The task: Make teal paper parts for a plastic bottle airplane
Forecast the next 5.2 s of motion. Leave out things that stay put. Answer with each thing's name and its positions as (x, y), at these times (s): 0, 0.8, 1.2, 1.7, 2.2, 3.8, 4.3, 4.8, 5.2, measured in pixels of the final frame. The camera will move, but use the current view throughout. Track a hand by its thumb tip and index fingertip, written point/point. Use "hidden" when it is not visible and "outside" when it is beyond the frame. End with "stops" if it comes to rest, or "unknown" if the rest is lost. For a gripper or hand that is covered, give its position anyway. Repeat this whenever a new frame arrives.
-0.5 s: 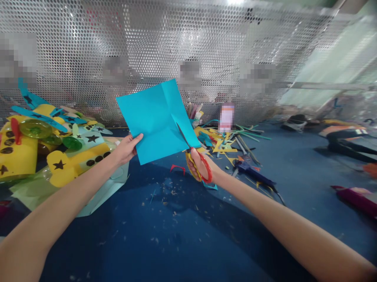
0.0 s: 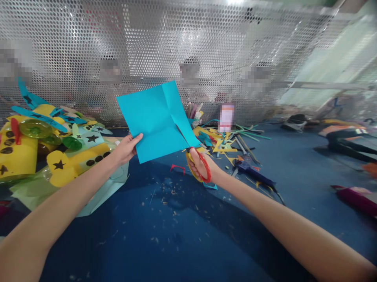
teal paper sheet: (156, 123) (157, 127) (159, 129) (161, 129) (161, 129) (163, 130) (164, 131) (164, 131) (162, 134)
left hand: (143, 135)/(148, 132) (141, 134)/(146, 132) (144, 136)/(148, 133) (146, 137)/(151, 135) (148, 137)/(152, 135) (149, 139)/(154, 137) (149, 139)/(153, 138) (149, 139)/(153, 138) (152, 141)/(153, 135)
right hand: (186, 147)/(193, 165) (191, 141)/(190, 170) (189, 141)/(188, 168) (187, 144)/(186, 166) (187, 144)/(182, 164) unknown

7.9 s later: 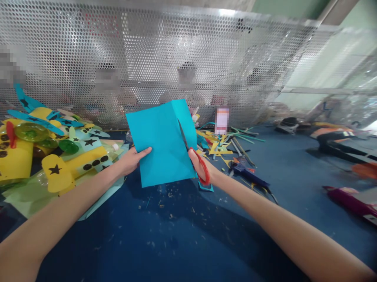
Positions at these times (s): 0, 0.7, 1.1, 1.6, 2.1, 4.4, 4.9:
teal paper sheet: (162, 144) (162, 145) (163, 145) (162, 146) (163, 147) (153, 184) (154, 184)
left hand: (152, 147)/(151, 138) (153, 147)/(154, 140) (153, 147)/(154, 141) (153, 148)/(153, 140) (154, 148)/(154, 140) (140, 158)/(151, 134) (141, 160)/(154, 135)

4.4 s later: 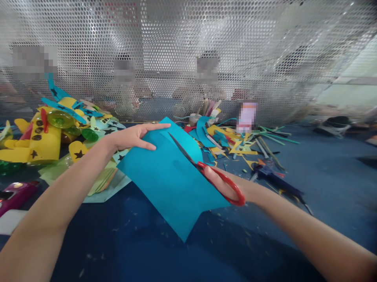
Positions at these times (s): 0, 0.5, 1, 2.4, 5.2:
teal paper sheet: (171, 177) (172, 178) (171, 178) (168, 177) (162, 203)
left hand: (159, 149)/(171, 125) (161, 151)/(174, 127) (160, 152)/(174, 127) (159, 152)/(173, 127) (162, 158)/(181, 137)

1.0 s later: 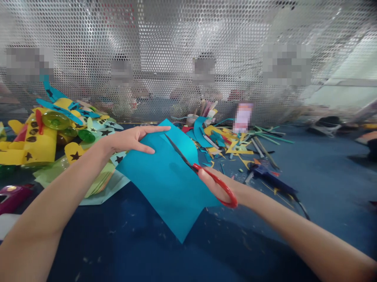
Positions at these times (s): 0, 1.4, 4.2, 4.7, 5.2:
teal paper sheet: (168, 179) (165, 178) (159, 204) stops
red and yellow scissors: hidden (202, 173) (200, 181) stops
left hand: (157, 152)/(170, 128) (156, 153)/(170, 128) (158, 159)/(178, 137) stops

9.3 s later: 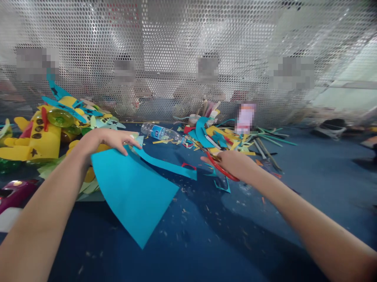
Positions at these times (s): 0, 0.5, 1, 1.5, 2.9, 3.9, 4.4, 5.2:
teal paper sheet: (133, 190) (137, 177) (137, 177) (137, 177) (137, 177) (137, 181) (176, 158) (200, 137)
red and yellow scissors: (216, 162) (220, 162) (228, 162) stops
teal paper strip: (164, 164) (139, 141) (188, 180) (184, 171) (185, 154) (208, 151) (216, 140) (216, 140)
clear plastic bottle: (161, 133) (161, 133) (161, 133) (161, 133) (161, 133) (161, 133) (162, 136) (163, 141)
left hand: (128, 156)/(142, 149) (136, 122)/(131, 119) (180, 131)/(181, 120) (171, 144)/(169, 142) (173, 146)/(176, 143) (152, 171)/(160, 162) (167, 132)/(165, 130) (165, 151)/(162, 136)
right hand: (202, 159)/(219, 167) (215, 158)/(225, 160) (193, 162)/(200, 139) (187, 175)/(183, 174) (194, 157)/(195, 159) (204, 152)/(205, 144) (194, 160)/(184, 160) (210, 142)/(211, 138)

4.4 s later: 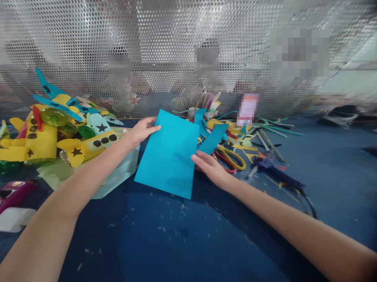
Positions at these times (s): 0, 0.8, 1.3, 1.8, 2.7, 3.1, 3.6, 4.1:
teal paper sheet: (169, 154) (195, 130) (180, 153) (182, 152) (182, 161) (182, 157) (183, 154) (184, 154)
clear plastic bottle: (160, 132) (160, 137) (156, 158) hidden hidden hidden hidden hidden
left hand: (164, 127)/(162, 125) (163, 147)/(159, 131) (158, 170)/(173, 160) (170, 138)/(169, 130) (184, 162)/(186, 141) (183, 163)/(176, 141) (178, 170)/(175, 144) (171, 171)/(175, 149)
right hand: (191, 155)/(182, 155) (208, 136)/(209, 131) (191, 152)/(189, 148) (189, 155)/(189, 143) (200, 146)/(196, 147) (196, 150)/(194, 146) (187, 159)/(187, 147) (183, 168)/(187, 147)

